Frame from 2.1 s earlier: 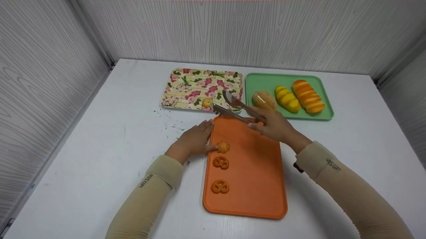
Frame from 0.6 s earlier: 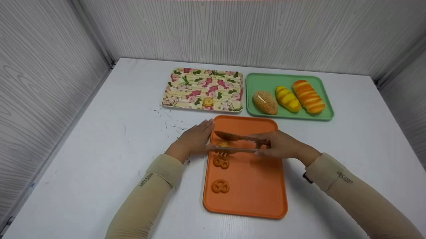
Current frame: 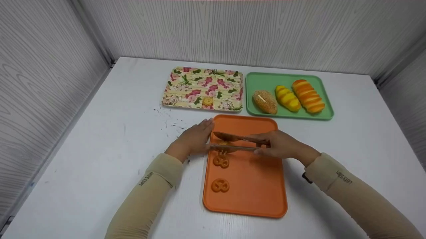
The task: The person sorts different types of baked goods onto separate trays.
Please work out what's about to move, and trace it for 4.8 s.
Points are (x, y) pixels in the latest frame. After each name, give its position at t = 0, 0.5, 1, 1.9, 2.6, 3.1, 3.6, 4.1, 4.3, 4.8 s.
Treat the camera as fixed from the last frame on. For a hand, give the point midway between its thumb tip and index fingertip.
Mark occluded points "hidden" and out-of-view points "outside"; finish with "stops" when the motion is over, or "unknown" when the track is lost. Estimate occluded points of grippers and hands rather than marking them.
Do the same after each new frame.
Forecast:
metal serving tongs: (241, 143) (243, 142) (247, 135) (243, 107) (240, 102) (239, 104) (240, 99) (240, 98) (241, 101) (244, 117)
round golden swirl cookie: (223, 145) (225, 145) (229, 138) (227, 105) stops
right hand: (246, 142) (250, 141) (255, 135) (247, 108) (241, 102) (240, 105) (242, 99) (244, 98) (245, 101) (248, 118)

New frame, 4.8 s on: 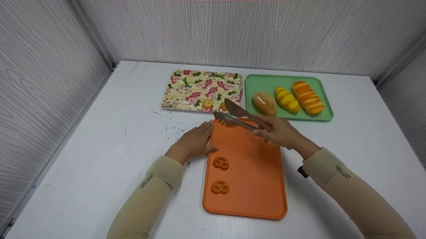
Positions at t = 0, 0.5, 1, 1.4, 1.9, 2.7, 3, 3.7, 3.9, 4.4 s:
metal serving tongs: (243, 119) (244, 138) (244, 155) (243, 162) (241, 163) (241, 162) (242, 160) (248, 128) (249, 119) (246, 102)
brown pretzel cookie: (221, 164) (221, 164) (221, 164) (221, 164) (221, 164) (221, 161) (222, 159) (230, 126) (232, 117) (235, 100)
right hand: (248, 120) (251, 140) (251, 155) (249, 161) (246, 163) (247, 162) (249, 160) (255, 133) (254, 122) (251, 107)

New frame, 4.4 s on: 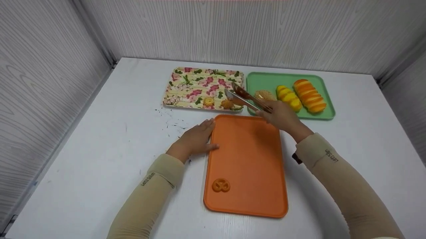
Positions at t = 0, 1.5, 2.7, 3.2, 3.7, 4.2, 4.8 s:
metal serving tongs: (248, 100) (244, 96) (246, 103) (247, 129) (245, 162) (243, 180) (243, 182)
right hand: (253, 105) (248, 97) (254, 105) (253, 131) (253, 160) (250, 175) (250, 178)

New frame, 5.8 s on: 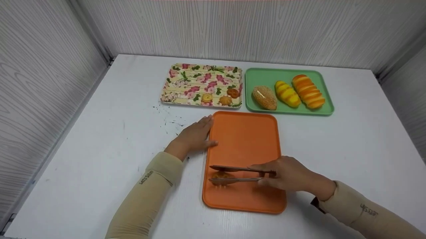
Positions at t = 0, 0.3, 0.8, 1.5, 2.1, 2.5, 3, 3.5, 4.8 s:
metal serving tongs: (242, 175) (245, 159) (246, 131) (242, 98) (238, 89) (232, 89) (231, 91) (229, 92) (275, 74)
brown pretzel cookie: (220, 179) (223, 162) (226, 131) (228, 96) (227, 87) (222, 89) (219, 91) stops
right hand: (251, 171) (254, 158) (253, 132) (247, 103) (242, 91) (235, 92) (233, 92) (232, 92) (276, 77)

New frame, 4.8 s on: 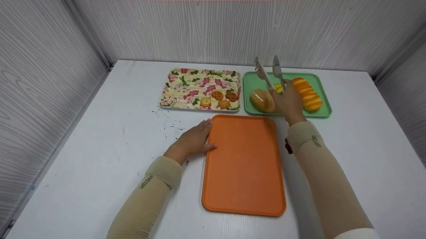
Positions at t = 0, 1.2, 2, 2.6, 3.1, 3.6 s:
metal serving tongs: (272, 77) (333, 92) (349, 108) (347, 113) (346, 115) (344, 116)
right hand: (274, 80) (332, 91) (347, 109) (346, 112) (345, 113) (347, 110)

